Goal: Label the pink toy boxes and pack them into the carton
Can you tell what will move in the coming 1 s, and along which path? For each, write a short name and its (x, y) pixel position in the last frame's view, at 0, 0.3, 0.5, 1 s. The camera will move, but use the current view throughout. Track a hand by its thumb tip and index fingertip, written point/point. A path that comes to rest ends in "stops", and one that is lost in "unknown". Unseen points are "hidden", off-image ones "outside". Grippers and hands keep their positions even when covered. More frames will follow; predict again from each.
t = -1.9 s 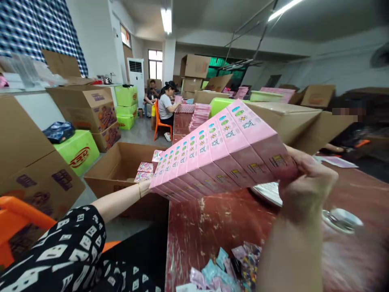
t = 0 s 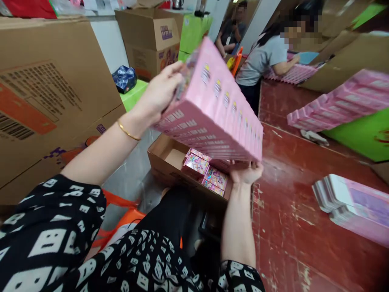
stack of pink toy boxes: (216, 109) (212, 130) (228, 133) (208, 126)
left hand: (186, 77)/(188, 64) (158, 95)/(171, 99) (172, 122)/(176, 126) (210, 99)/(203, 102)

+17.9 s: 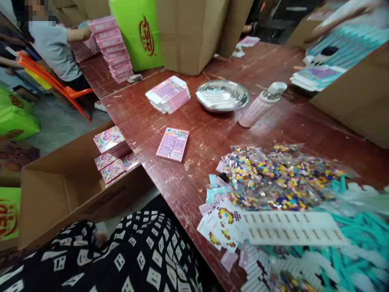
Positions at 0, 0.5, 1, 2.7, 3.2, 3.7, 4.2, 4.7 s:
closed pink toy box: (173, 144) (173, 143) (170, 146) hidden (164, 145) stops
small bag of colorful beads: (291, 281) (291, 281) (291, 281) (291, 281) (291, 281) (291, 281) (298, 284) outside

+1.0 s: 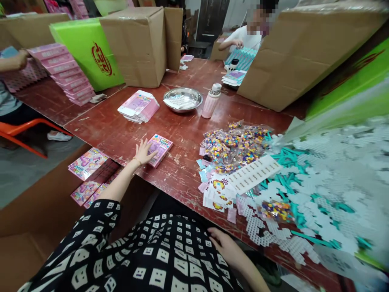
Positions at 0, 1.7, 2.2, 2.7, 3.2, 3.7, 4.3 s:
pink toy box with open flap: hidden outside outside (381, 264) (183, 165) (188, 165) (188, 165)
small bag of colorful beads: (278, 211) (278, 211) (278, 211) (278, 211) (275, 208) (283, 215) (271, 198)
right hand: (208, 236)/(205, 234) outside/(379, 280) outside (387, 247)/(367, 246) (270, 204)/(297, 203) (281, 201)/(290, 204) (279, 191)/(288, 192)

